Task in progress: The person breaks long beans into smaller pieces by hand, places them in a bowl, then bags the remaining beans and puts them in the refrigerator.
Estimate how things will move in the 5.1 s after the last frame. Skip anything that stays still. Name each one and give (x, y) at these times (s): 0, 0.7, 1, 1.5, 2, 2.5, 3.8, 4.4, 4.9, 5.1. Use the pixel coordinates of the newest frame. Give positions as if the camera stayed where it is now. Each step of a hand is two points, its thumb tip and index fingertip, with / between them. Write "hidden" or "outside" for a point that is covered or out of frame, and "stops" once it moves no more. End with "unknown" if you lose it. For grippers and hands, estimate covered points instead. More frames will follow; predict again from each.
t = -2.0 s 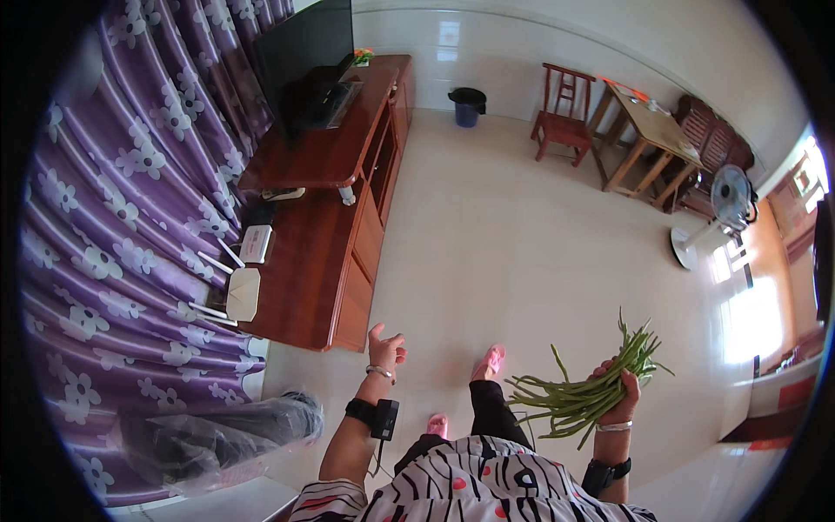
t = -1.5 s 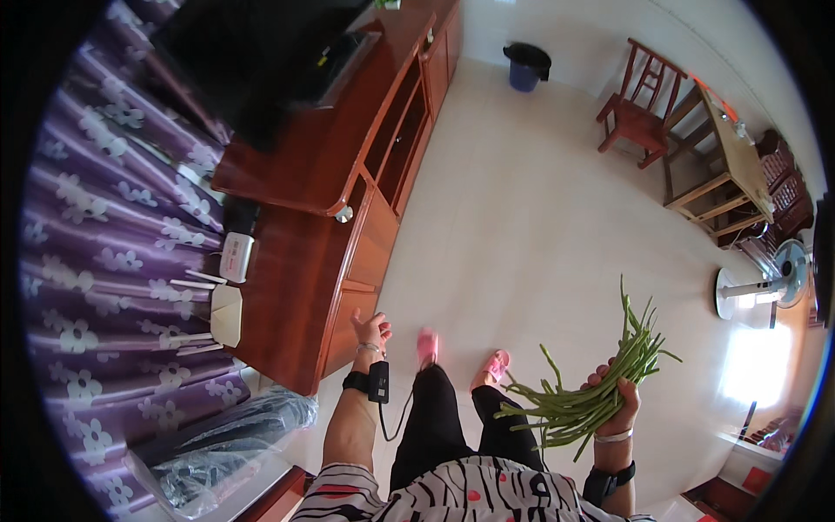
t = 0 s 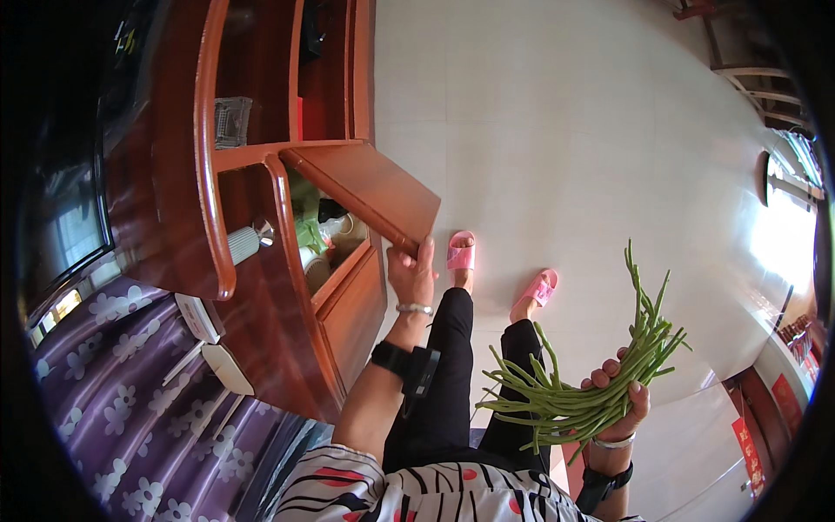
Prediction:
bunch of long green beans: (613, 394) (612, 384) (608, 378) (598, 373) (601, 370) (595, 358) (592, 348) (589, 345) (583, 339) (580, 336)
wooden cabinet door: (372, 193) (389, 117) stops
green tote bag: (308, 230) (308, 230) (308, 230) (308, 230) (299, 240) (287, 242) (366, 208) stops
large white plastic bag with red print: hidden hidden hidden hidden (259, 202) (259, 202) (361, 187) (400, 167) (341, 180) (294, 192)
left hand: (425, 238)/(410, 245) (403, 237)/(386, 230) (377, 241)/(363, 229) (371, 170)/(358, 147) (306, 211)/(270, 222) (304, 216)/(274, 227) (359, 229)/(355, 223) (381, 211)/(385, 205) (327, 201)/(319, 187) (289, 217)/(276, 220)
right hand: (637, 384)/(624, 347) (629, 380)/(618, 351) (623, 376)/(613, 348) (614, 367)/(603, 341) (615, 366)/(604, 342) (609, 353)/(597, 332) (606, 345)/(594, 323) (601, 339)/(590, 321) (594, 333)/(584, 316) (591, 332)/(582, 316)

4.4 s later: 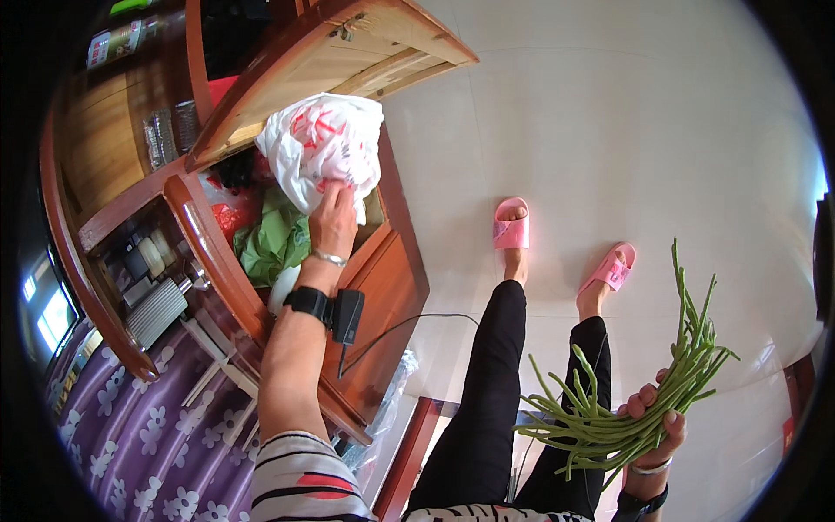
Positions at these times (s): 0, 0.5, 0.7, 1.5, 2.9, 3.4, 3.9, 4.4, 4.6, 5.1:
bunch of long green beans: (654, 415) (647, 404) (644, 398) (638, 385) (638, 373) (622, 266) (568, 177) (536, 96) (544, 97) (536, 97)
large white plastic bag with red print: (321, 146) (264, 183) (234, 204) (258, 185) (258, 185) (258, 185) (258, 185) (258, 185) (258, 185) (271, 192)
small white and red plastic bag: (267, 163) (267, 163) (267, 163) (284, 158) (313, 197) (320, 186) (274, 162) stops
plain white plastic bag: (340, 146) (340, 146) (340, 146) (340, 146) (340, 146) (340, 146) (357, 200) (306, 158) (323, 154) (354, 139)
left hand: (350, 203)/(352, 195) (292, 197)/(281, 181) (263, 222)/(250, 227) (293, 163)/(268, 145) (325, 215)/(305, 204) (351, 198)/(327, 170) (376, 203)/(333, 208) (320, 155)/(285, 165) (337, 151)/(295, 166) (244, 191)/(228, 218)
right hand: (673, 411)/(663, 370) (665, 401)/(654, 361) (661, 397)/(651, 358) (653, 382)/(644, 347) (652, 373)/(641, 335) (621, 290)/(612, 250) (568, 198)/(548, 169) (544, 112)/(518, 92) (550, 105)/(524, 86) (539, 105)/(513, 87)

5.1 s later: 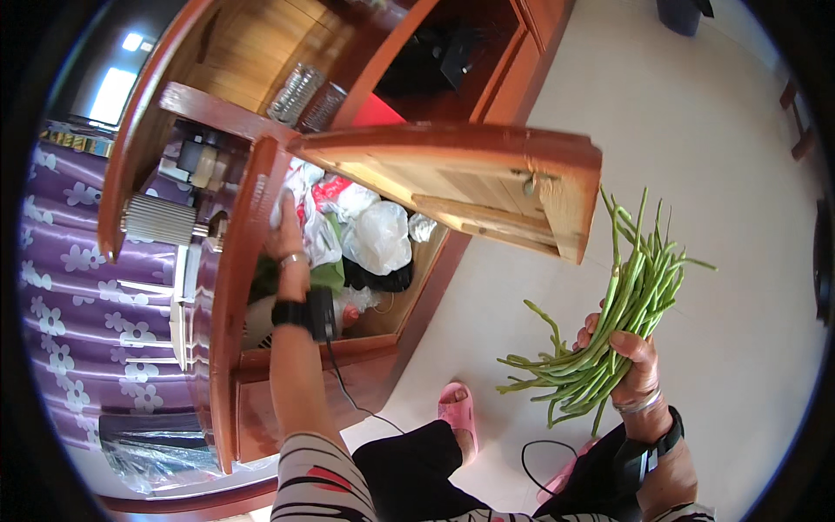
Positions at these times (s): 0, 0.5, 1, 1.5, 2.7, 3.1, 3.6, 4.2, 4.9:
bunch of long green beans: (620, 329) (613, 329) (616, 330) (610, 328) (602, 331) (603, 331) (600, 329) stops
green tote bag: (320, 271) (320, 271) (320, 271) (318, 235) (356, 244) (356, 244) (356, 244) (403, 283) (423, 300)
large white plastic bag with red print: (305, 215) (364, 204) (361, 204) (387, 216) stops
clear plastic bag: hidden (288, 173) (288, 173) (288, 173) (288, 173) (293, 182) (299, 185) (343, 231) (355, 236)
left hand: (290, 191)/(261, 198) (374, 212)/(366, 218) (372, 214)/(363, 208) (344, 211)/(308, 210) (272, 239)/(269, 248) (284, 200)/(266, 200) (292, 202)/(291, 208) (402, 264)/(370, 253) (333, 196)/(289, 189)
right hand: (618, 340)/(603, 303) (610, 342)/(601, 307) (610, 343)/(598, 318) (606, 343)/(592, 318) (600, 340)/(587, 318) (601, 341)/(588, 318) (598, 341)/(585, 317) stops

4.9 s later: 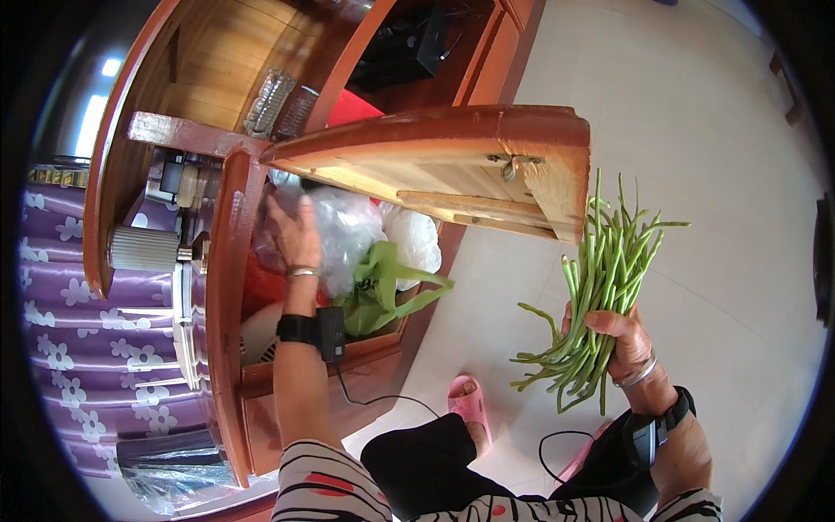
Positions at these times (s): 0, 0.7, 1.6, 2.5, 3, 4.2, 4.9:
clear plastic bag: (333, 235) (325, 248) (359, 277) stops
white bag with red handles: (283, 179) (283, 179) (280, 201) (366, 220) (362, 222) (353, 223) (353, 223)
left hand: (305, 197)/(265, 196) (355, 242)/(333, 228) (267, 227)/(263, 224) (360, 252)/(366, 236) (363, 235)/(364, 227) (298, 239)/(281, 237) (276, 235)/(258, 228)

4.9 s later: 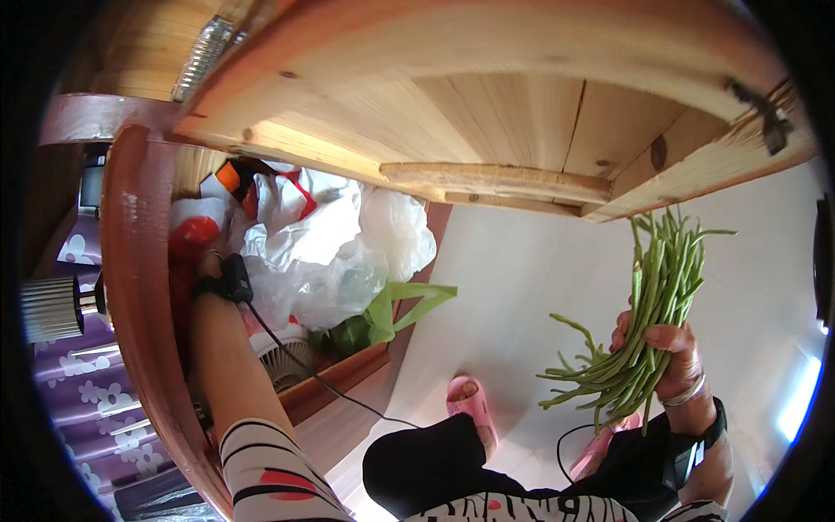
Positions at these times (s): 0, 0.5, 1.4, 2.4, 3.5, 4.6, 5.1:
pale yellow plastic bag: hidden hidden hidden hidden (246, 191) hidden (302, 179)
left hand: (221, 232)/(200, 226) (242, 173)/(230, 157) (266, 196)/(257, 195) (277, 185)/(270, 182) (250, 158)/(241, 155) (292, 169)/(285, 170) (301, 194)/(301, 191)
right hand: (655, 335)/(634, 300) (650, 331)/(630, 309) (650, 326)/(633, 306) (645, 325)/(627, 307) stops

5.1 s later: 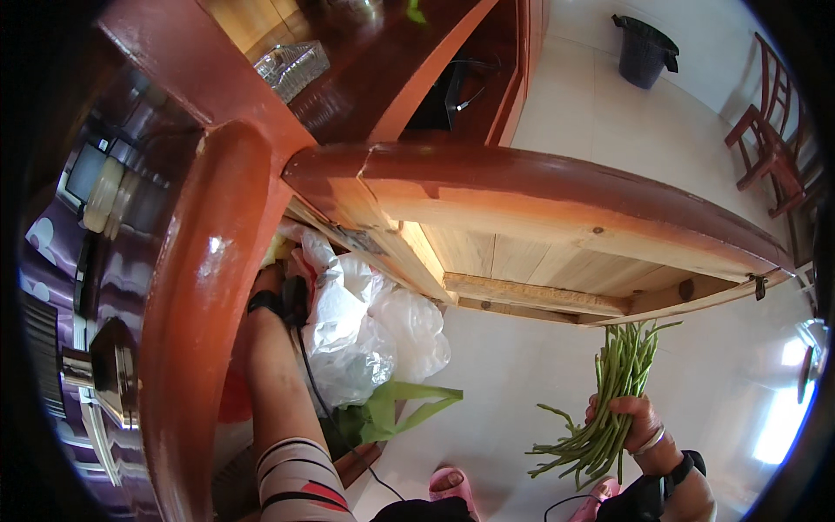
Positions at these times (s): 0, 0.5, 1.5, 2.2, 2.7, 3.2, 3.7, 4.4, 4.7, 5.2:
green tote bag: (376, 415) (376, 415) (376, 415) (376, 415) (376, 415) (274, 337) (268, 318) (321, 359) (286, 327) (240, 236)
plain white plastic bag: (414, 334) (414, 334) (414, 334) (414, 334) (414, 334) (283, 253) (269, 245) (305, 288) (305, 288) hidden
white bag with red handles: (337, 298) (337, 298) (337, 298) (337, 298) (378, 303) (265, 238) (265, 238) (265, 238) (265, 238) hidden
pale yellow plastic bag: (275, 248) (249, 243) (218, 287) (244, 266) (307, 280) (200, 264) (227, 286) stops
left hand: (272, 264)/(272, 261) (253, 258)/(252, 254) (203, 263)/(208, 258) (172, 274)/(178, 263) (393, 357)/(374, 297) (216, 243)/(208, 232) (222, 253)/(204, 240) (271, 302)/(209, 276) (306, 336)/(265, 356) (253, 230)/(259, 232)

